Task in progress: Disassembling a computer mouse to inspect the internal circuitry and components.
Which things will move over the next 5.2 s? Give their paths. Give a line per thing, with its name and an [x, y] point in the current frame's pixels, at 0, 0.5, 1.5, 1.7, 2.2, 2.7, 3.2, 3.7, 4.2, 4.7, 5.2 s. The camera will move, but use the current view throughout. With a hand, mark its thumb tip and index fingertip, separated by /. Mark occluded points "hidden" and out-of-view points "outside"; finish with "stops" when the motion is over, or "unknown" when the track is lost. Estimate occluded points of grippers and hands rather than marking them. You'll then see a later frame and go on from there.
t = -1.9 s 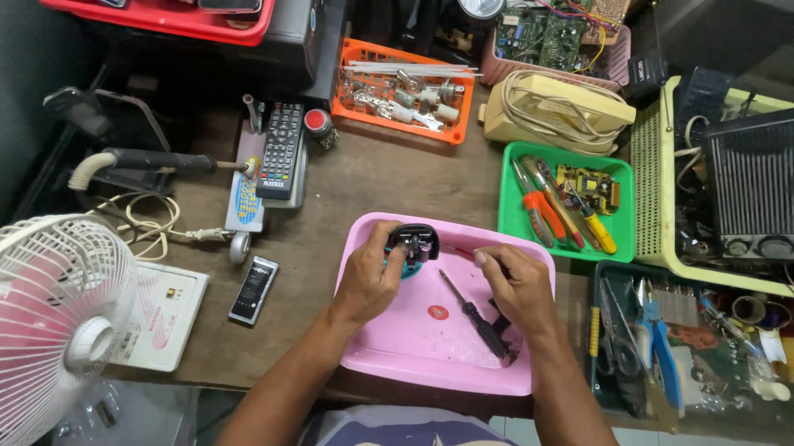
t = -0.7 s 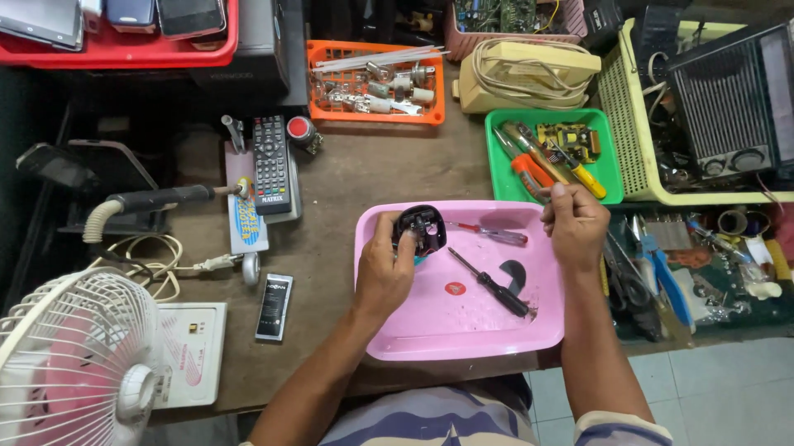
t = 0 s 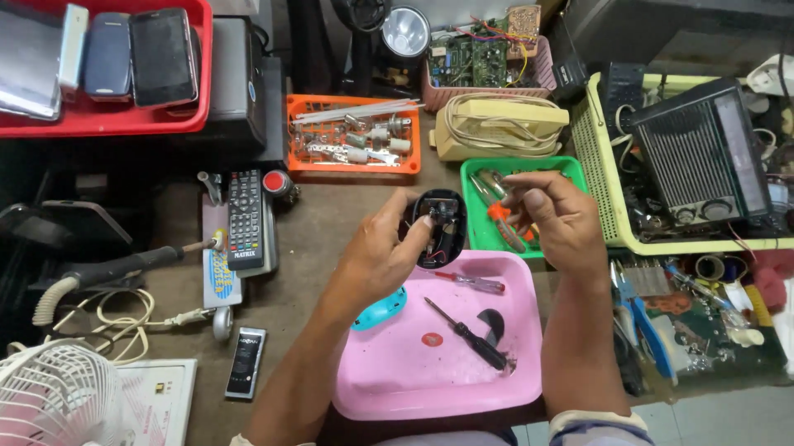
black computer mouse base with circuit board: [435, 228] [436, 226] [440, 236] [442, 239] [442, 240] [444, 243] [443, 241] [444, 240] [448, 239] [461, 237] [456, 234]
left hand: [425, 219]/[431, 210] [423, 219]/[428, 213] [430, 221]/[437, 206] [434, 225]/[440, 209] [435, 225]/[436, 211] [438, 227]/[439, 211] [435, 224]/[437, 210] [433, 223]/[443, 208] [436, 223]/[447, 204] [429, 215]/[452, 209] [423, 208]/[441, 179]
right hand: [532, 190]/[511, 179] [485, 194]/[468, 181] [446, 214]/[441, 187] [452, 203]/[443, 189] [447, 218]/[440, 192] [454, 205]/[444, 194] [445, 224]/[442, 194] [480, 195]/[454, 194] [470, 203]/[453, 189] [485, 193]/[465, 179] [481, 191]/[463, 180]

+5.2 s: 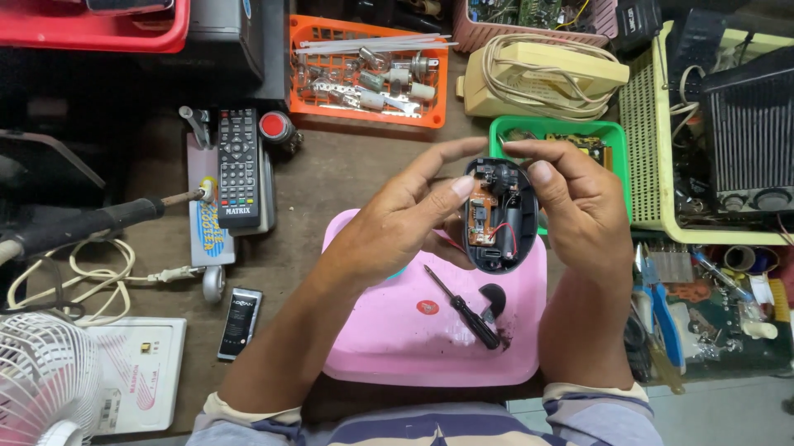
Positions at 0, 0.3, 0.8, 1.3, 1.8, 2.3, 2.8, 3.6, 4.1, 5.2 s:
black computer mouse base with circuit board: [500, 216] [498, 213] [497, 216] [497, 217] [494, 216] [494, 214] [494, 213] [494, 212] [495, 212] [480, 199]
left hand: [469, 184]/[489, 145] [465, 182]/[493, 159] [465, 182]/[486, 161] [465, 183]/[487, 164] [463, 182]/[486, 165] [464, 179]/[484, 158] [464, 181]/[480, 164] [464, 180]/[480, 163] [464, 181]/[480, 163] [460, 202]/[464, 145]
right hand: [537, 165]/[512, 147] [542, 231]/[516, 146] [532, 264]/[512, 158] [523, 264]/[502, 158] [520, 259]/[500, 160] [517, 257]/[503, 156] [514, 258]/[499, 158] [513, 260]/[501, 162] [512, 258]/[501, 154] [511, 207]/[502, 149]

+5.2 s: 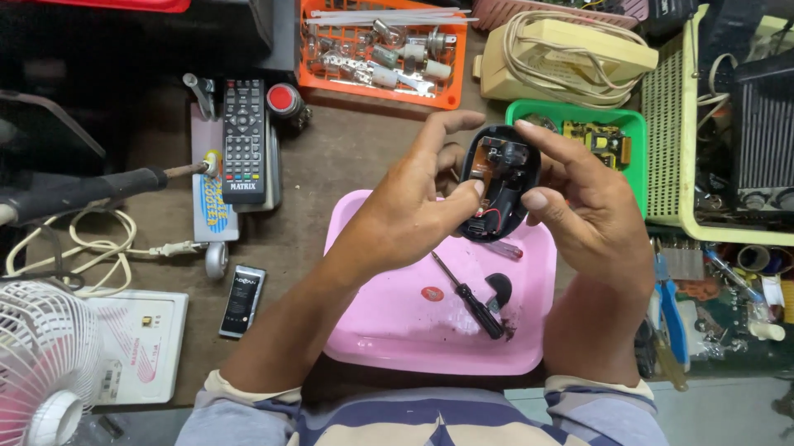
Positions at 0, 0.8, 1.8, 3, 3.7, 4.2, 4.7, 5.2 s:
black computer mouse base with circuit board: [498, 183] [491, 215] [468, 243] [432, 208] stops
left hand: [477, 186]/[484, 125] [478, 213]/[502, 159] [458, 270]/[467, 228] [438, 240]/[441, 225] [438, 245]/[442, 230] stops
right hand: [530, 194]/[524, 131] [517, 242]/[526, 151] [499, 235]/[489, 200] [466, 209]/[450, 194] [469, 213]/[461, 205] [470, 217]/[460, 205] [469, 219]/[456, 206] [470, 217]/[454, 199]

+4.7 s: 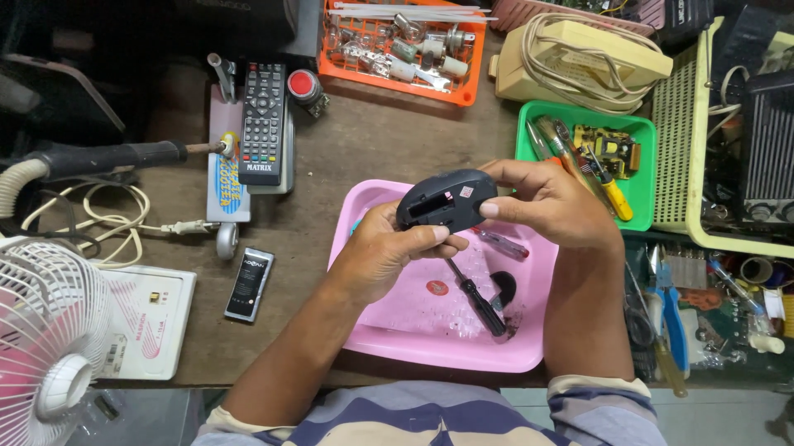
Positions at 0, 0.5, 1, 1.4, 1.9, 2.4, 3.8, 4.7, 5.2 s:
black computer mouse base with circuit board: [447, 203] [445, 203] [463, 217] [471, 217] [470, 237] [462, 215] [431, 207] [429, 204] [433, 200]
left hand: [450, 233]/[454, 219] [448, 234]/[452, 219] [448, 226]/[458, 204] [432, 225]/[440, 163] [461, 235]/[467, 198] [450, 213]/[454, 187] [428, 207]/[419, 189] [426, 205]/[416, 187] [420, 202]/[418, 175]
right hand: [481, 210]/[468, 197] [482, 208]/[467, 190] [495, 203]/[464, 173] [504, 215]/[482, 168] [503, 231]/[472, 191] [514, 194]/[505, 171] [450, 195]/[455, 200] [457, 200]/[459, 195] [482, 207]/[473, 196]

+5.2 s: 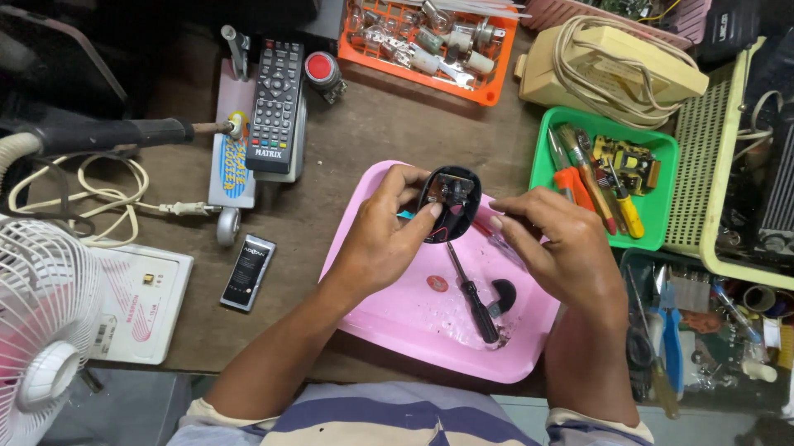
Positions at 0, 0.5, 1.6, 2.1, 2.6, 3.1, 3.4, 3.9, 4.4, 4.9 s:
black computer mouse base with circuit board: [448, 206] [453, 215] [431, 233] [432, 237] [430, 239] [423, 231] [423, 232] [427, 238] [424, 244] [423, 248]
red and clear tester screwdriver: [493, 238] [493, 238] [493, 238] [493, 238] [493, 238] [493, 238] [493, 238] [506, 244] [504, 277] [483, 271]
left hand: [434, 207]/[434, 178] [437, 216]/[440, 194] [425, 231]/[424, 192] [430, 236]/[433, 199] [428, 229]/[434, 204] [419, 225]/[419, 194] [418, 229]/[422, 183] [420, 232]/[422, 199] [412, 235]/[435, 203] [411, 240]/[431, 222]
right hand: [498, 218]/[491, 205] [492, 250]/[489, 235] [468, 310]/[481, 287] [463, 307]/[478, 284] [464, 304]/[476, 286] [469, 304]/[479, 289] [496, 272]/[504, 260] [503, 260]/[514, 251] [499, 297]/[501, 269] [479, 286]/[476, 264]

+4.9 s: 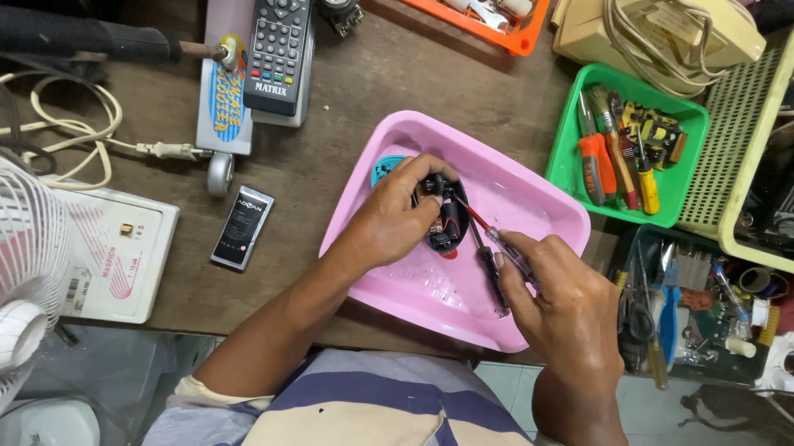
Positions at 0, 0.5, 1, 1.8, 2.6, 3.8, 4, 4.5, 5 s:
black computer mouse base with circuit board: [442, 212] [441, 215] [443, 216] [464, 228] [486, 219] [484, 213] [471, 205] [461, 197] [466, 196]
red and clear tester screwdriver: [499, 240] [489, 229] [495, 232] [497, 219] [526, 230] [534, 246] [518, 263] [507, 267] [504, 249]
left hand: [428, 203]/[453, 184] [430, 204]/[457, 183] [432, 203]/[455, 190] [457, 236]/[486, 170] [477, 233]/[463, 194] [476, 213]/[491, 212] [455, 198]/[478, 201] [443, 188]/[465, 184] [448, 187]/[473, 187]
right hand: [505, 257]/[504, 233] [505, 255]/[499, 230] [511, 260]/[508, 228] [505, 258]/[500, 231] [491, 257]/[525, 225] [499, 275]/[521, 243] [503, 288]/[538, 261] [496, 276]/[507, 256] [489, 254]/[504, 229]

